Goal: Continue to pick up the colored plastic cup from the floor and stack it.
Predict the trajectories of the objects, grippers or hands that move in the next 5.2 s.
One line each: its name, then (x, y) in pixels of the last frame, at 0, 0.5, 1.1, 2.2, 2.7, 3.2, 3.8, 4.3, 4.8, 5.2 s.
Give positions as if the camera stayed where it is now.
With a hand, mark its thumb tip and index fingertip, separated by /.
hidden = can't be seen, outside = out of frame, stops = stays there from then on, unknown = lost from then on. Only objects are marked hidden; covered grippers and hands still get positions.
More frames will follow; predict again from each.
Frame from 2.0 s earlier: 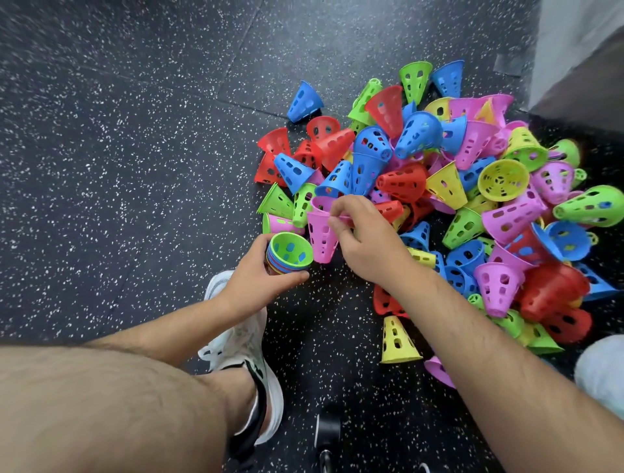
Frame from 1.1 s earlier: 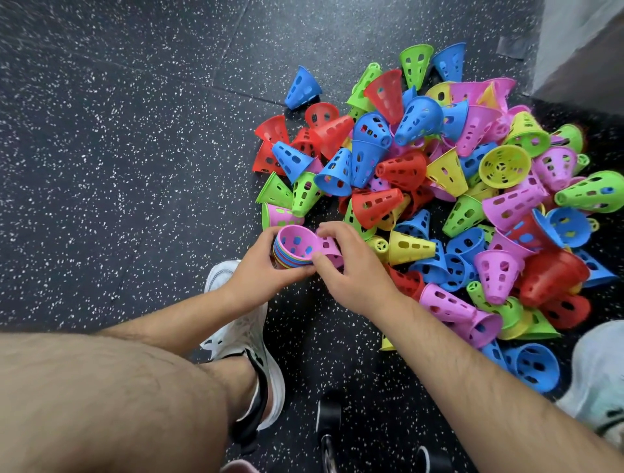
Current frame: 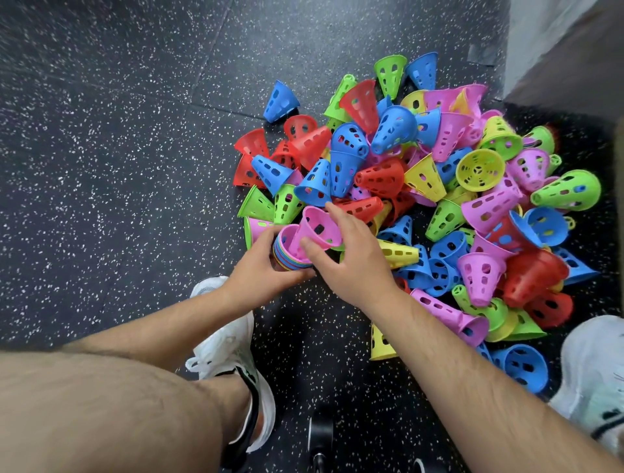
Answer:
stack of multicolored plastic cups: (290, 251) (315, 234) (307, 232) (315, 209) (327, 206) (325, 214) (334, 230) (344, 263) (338, 260) (330, 252)
red perforated plastic cup: (361, 210) (354, 213) (352, 209) (328, 191) (339, 191) (337, 200) hidden hidden hidden hidden
red perforated plastic cup: (381, 178) (381, 178) (381, 178) (381, 178) (370, 181) (372, 193) (341, 224) (350, 258) (343, 253) (335, 245)
yellow perforated plastic cup: (398, 255) (398, 255) (398, 255) (398, 255) (398, 255) (398, 255) (394, 257) (391, 259) (385, 254) (387, 209)
left hand: (311, 274)/(297, 234) (330, 259)/(316, 219) (322, 257)/(308, 219) (335, 231)/(320, 195) (342, 231)/(327, 196) (344, 238)/(327, 202) (354, 256)/(336, 220) (360, 293)/(346, 251) (355, 292)/(341, 248) (346, 280)/(331, 240)
right hand: (305, 240)/(330, 205) (365, 224)/(358, 195) (341, 232)/(344, 188) (326, 214)/(334, 193) (383, 196)/(381, 157) (384, 206)/(381, 171) (360, 253)/(342, 195) (383, 278)/(392, 240) (384, 270)/(386, 234) (368, 227)/(411, 178)

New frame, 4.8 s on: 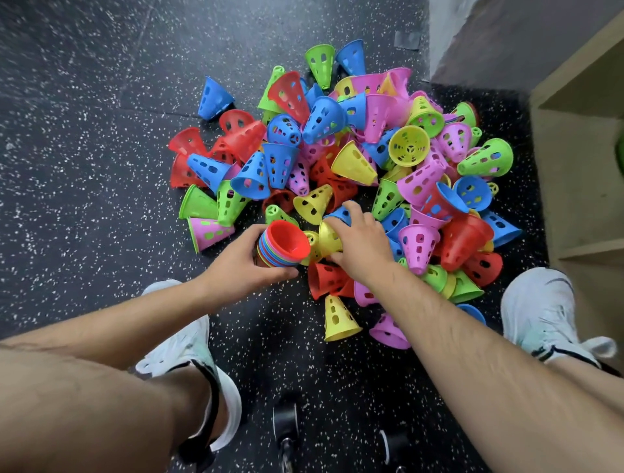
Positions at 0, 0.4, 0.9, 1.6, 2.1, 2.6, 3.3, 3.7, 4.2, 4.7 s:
stack of multicolored plastic cups: (280, 247) (272, 240) (265, 247) (261, 255) (260, 237) (259, 251) (241, 242) (243, 244) (226, 253) (226, 255)
yellow perforated plastic cup: (330, 237) (316, 190) (272, 233) (266, 246) (264, 227) (263, 249) (240, 228) (243, 235) hidden hidden
yellow perforated plastic cup: (311, 246) (311, 246) (308, 243) (304, 238) (296, 205) (283, 229) (266, 223) (259, 207) (232, 243) (232, 244)
green perforated plastic cup: (278, 216) (278, 216) (278, 216) (278, 216) (278, 216) (278, 216) hidden hidden (241, 221) (246, 212)
left hand: (298, 275)/(283, 235) (289, 265)/(272, 228) (285, 272)/(268, 235) (277, 281)/(260, 244) (281, 262)/(260, 225) (277, 279)/(260, 238) (263, 264)/(244, 232) (263, 266)/(244, 234) (245, 275)/(225, 243) (245, 276)/(225, 244)
right hand: (331, 252)/(330, 217) (300, 209)/(337, 158) (261, 240)/(276, 209) (301, 241)/(306, 217) (289, 217)/(295, 177) (282, 232)/(266, 197) (264, 236)/(248, 193) (250, 219)/(269, 194) (252, 225)/(267, 212) (268, 206)/(268, 206)

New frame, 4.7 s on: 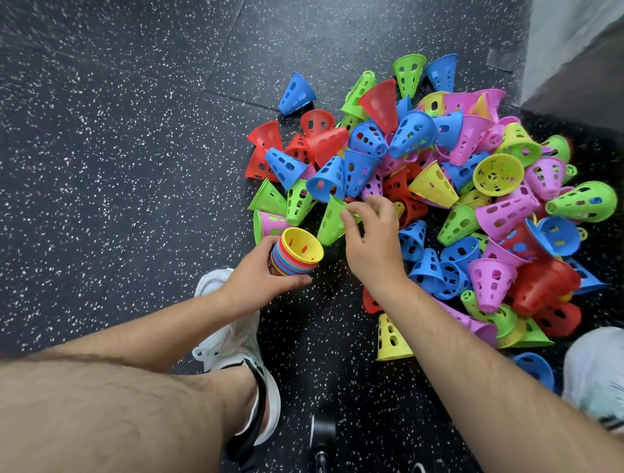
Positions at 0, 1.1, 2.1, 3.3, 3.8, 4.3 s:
stack of multicolored plastic cups: (293, 256) (335, 258) (322, 247) (335, 237) (304, 241) (277, 268)
green perforated plastic cup: (333, 220) (341, 249) (323, 234) hidden hidden hidden
green perforated plastic cup: hidden (367, 254) (354, 219) (341, 228) hidden hidden
yellow perforated plastic cup: (397, 214) (397, 214) (397, 214) (404, 196) (316, 225) (282, 256)
left hand: (311, 281)/(293, 244) (349, 285)/(333, 250) (341, 274)/(324, 239) (349, 266)/(332, 232) (323, 268)/(305, 234) (295, 293)/(275, 260)
right hand: (346, 215)/(344, 214) (358, 263)/(366, 240) (344, 234)/(366, 200) (383, 200)/(413, 184) (306, 228)/(319, 209) (278, 221)/(256, 214)

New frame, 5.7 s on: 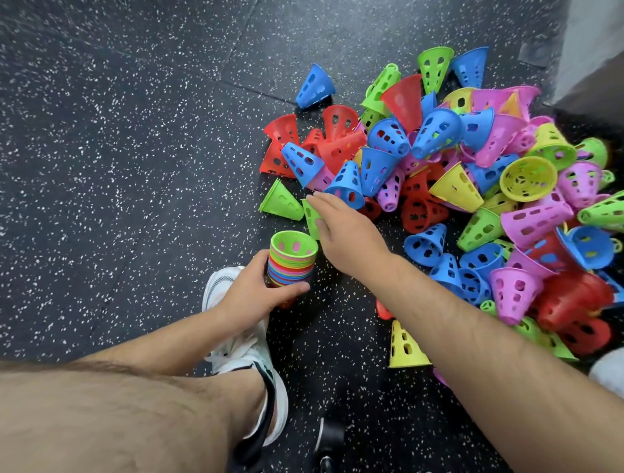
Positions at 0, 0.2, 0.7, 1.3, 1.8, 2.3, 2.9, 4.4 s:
stack of multicolored plastic cups: (291, 264) (289, 263) (291, 263) (293, 256) (294, 258) (296, 260) (318, 245) (316, 240)
green perforated plastic cup: (312, 216) (310, 218) (323, 212) (295, 238) (298, 240) (300, 242) (315, 226) hidden
blue perforated plastic cup: (345, 185) (345, 185) (345, 185) (345, 185) (315, 217) (330, 242) (343, 216) (320, 222)
red perforated plastic cup: (370, 208) (370, 208) (370, 208) (370, 208) (370, 208) (370, 208) (370, 208) (339, 202)
left hand: (309, 287)/(289, 261) (304, 287)/(286, 261) (307, 287)/(290, 260) (306, 282)/(291, 255) (307, 285)/(290, 259) (310, 286)/(293, 259) (336, 271)/(319, 240) (329, 268)/(313, 237)
right hand: (320, 221)/(308, 194) (325, 220)/(310, 192) (337, 204)/(336, 202) (317, 233)/(313, 223) (323, 237)/(322, 216) (328, 251)/(334, 236) (346, 230)/(356, 221) (336, 196)/(343, 189)

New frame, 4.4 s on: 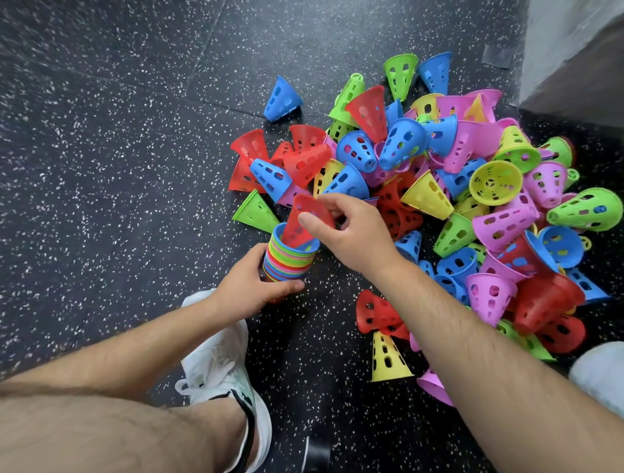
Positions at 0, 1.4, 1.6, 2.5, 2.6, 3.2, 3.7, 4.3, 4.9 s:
stack of multicolored plastic cups: (289, 257) (262, 241) (279, 237) (325, 239) (323, 240) (313, 249) (307, 247) (295, 248) (266, 239)
red perforated plastic cup: (306, 220) (266, 220) (273, 213) hidden hidden hidden hidden hidden hidden
green perforated plastic cup: (255, 212) (280, 178) (287, 197) (333, 216) (332, 218) (321, 226) hidden hidden hidden
pink cup with nested blue cup: hidden hidden hidden (364, 222) (361, 228) (361, 194) (319, 222) (303, 223) hidden
blue perforated plastic cup: (347, 183) (347, 183) (347, 183) (347, 183) (347, 183) (347, 183) (346, 217) (333, 193) (269, 210)
left hand: (303, 286)/(286, 255) (279, 269)/(261, 242) (295, 264)/(277, 236) (339, 267)/(320, 241) (338, 268)/(318, 243) (326, 277)/(308, 253) (320, 275)/(300, 252) (307, 276)/(290, 255) (282, 264)/(264, 243)
right hand: (302, 216)/(310, 207) (304, 176)/(297, 167) (309, 195)/(302, 184) (372, 214)/(369, 199) (366, 216)/(364, 209) (385, 190)/(381, 186) (356, 215)/(366, 206) (356, 201)/(352, 193) (285, 204)/(282, 193)

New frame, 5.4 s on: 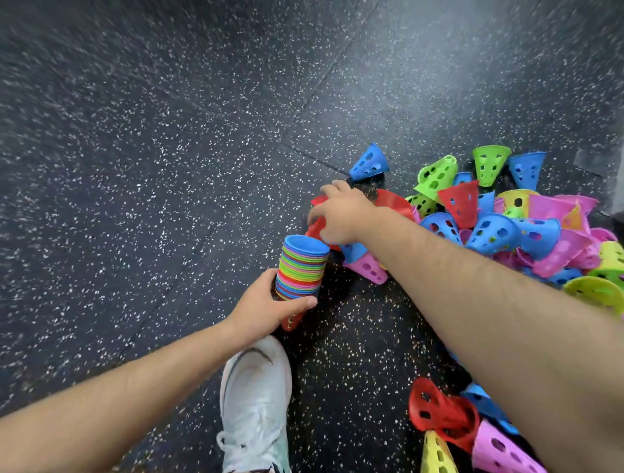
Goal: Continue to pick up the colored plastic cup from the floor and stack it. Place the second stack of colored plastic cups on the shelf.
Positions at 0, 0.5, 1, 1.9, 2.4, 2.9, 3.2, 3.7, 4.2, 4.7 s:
stack of multicolored plastic cups: (300, 272) (303, 276) (347, 302) (370, 298) (399, 276) hidden hidden hidden hidden hidden
blue perforated plastic cup: (306, 246) (311, 249) (353, 279) hidden hidden hidden hidden hidden hidden hidden
red perforated plastic cup: (317, 228) (309, 193) (356, 259) (375, 265) hidden hidden hidden hidden hidden hidden
red perforated plastic cup: (320, 203) (340, 161) (397, 232) (404, 243) (395, 232) hidden hidden hidden hidden hidden
left hand: (314, 303)/(296, 281) (316, 308)/(298, 284) (361, 334)/(339, 298) (372, 333)/(358, 302) (403, 311)/(381, 276) unknown
right hand: (324, 228)/(307, 220) (331, 189)/(326, 186) (378, 269)/(374, 260) (429, 253)/(419, 244) (420, 286)/(407, 231) unknown

